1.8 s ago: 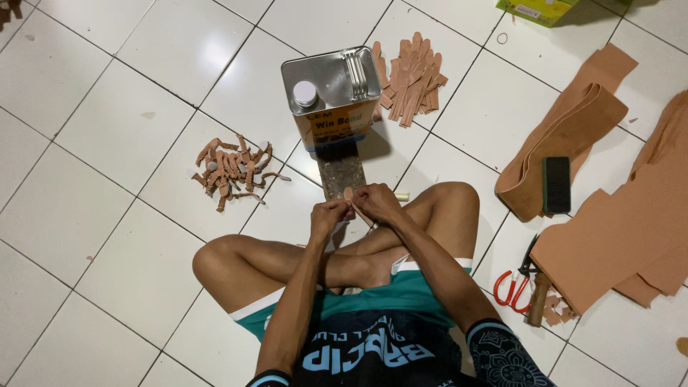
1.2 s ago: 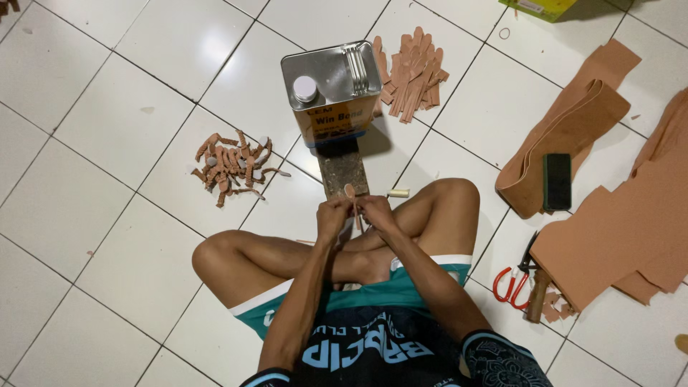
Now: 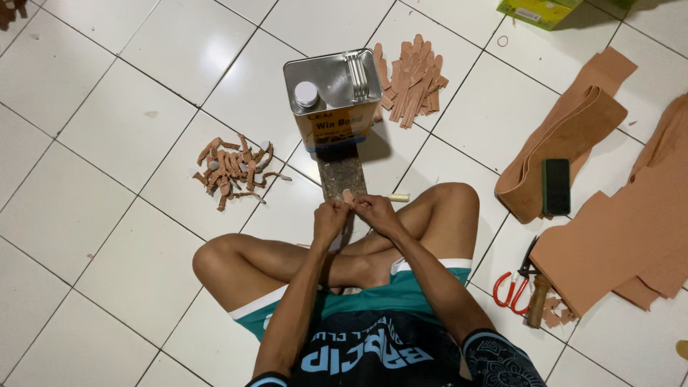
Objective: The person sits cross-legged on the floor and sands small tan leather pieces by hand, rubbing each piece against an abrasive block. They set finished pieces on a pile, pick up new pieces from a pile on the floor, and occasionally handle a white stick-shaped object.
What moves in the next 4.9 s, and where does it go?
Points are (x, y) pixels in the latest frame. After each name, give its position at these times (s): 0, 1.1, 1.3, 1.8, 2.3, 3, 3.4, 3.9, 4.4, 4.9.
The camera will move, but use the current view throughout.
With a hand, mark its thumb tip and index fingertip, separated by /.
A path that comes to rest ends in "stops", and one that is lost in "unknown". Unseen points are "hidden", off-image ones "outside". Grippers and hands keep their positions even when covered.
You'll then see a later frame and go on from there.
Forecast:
right hand: (354, 205)/(355, 202) (356, 207)/(357, 203) (357, 205)/(357, 203) (354, 207)/(355, 215) (355, 210)/(357, 207) (354, 210)/(357, 208) (351, 213)/(352, 212) (355, 210)/(356, 208) (354, 211)/(351, 220) (352, 215)/(352, 215)

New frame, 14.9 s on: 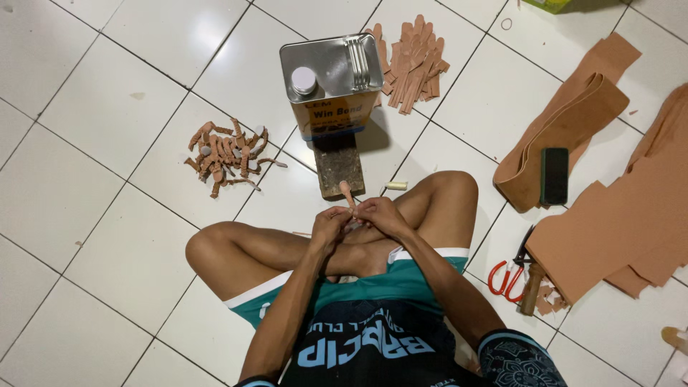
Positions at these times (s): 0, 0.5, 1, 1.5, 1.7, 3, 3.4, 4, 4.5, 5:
small tan leather strip: (348, 197) (349, 198) (347, 197) (347, 197) (346, 197) (349, 197) (351, 199) (351, 200) (349, 192) (363, 215)
left hand: (349, 211)/(351, 214) (349, 215)/(348, 210) (349, 213)/(347, 212) (351, 214)/(354, 213) (350, 216)/(351, 214) (351, 212)/(348, 217) (346, 198)/(339, 194) (345, 182)/(343, 182) (341, 176)/(338, 165) (359, 219)/(357, 215)

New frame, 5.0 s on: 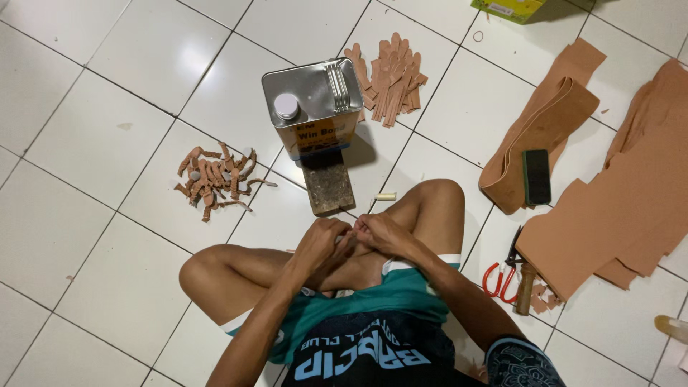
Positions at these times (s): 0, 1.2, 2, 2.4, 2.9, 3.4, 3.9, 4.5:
small tan leather strip: (353, 230) (359, 203) (324, 192) (345, 211) (310, 192) (327, 200) (333, 201) (343, 204)
white stick-shaped spool: (386, 197) (390, 171) (391, 204) (371, 188) (377, 216) (377, 224) (377, 211) (375, 219)
left hand: (348, 234)/(346, 231) (357, 202)/(363, 198) (322, 198)/(322, 191) (344, 217)/(344, 210) (310, 195)/(315, 191) (327, 204)/(327, 196) (348, 223)/(348, 215) (342, 210)/(340, 201)
right hand: (355, 234)/(358, 231) (392, 158)/(378, 153) (366, 214)/(365, 207) (349, 194)/(350, 189) (353, 219)/(354, 215) (354, 229)/(350, 221) (355, 221)/(351, 217) (349, 217)/(349, 212)

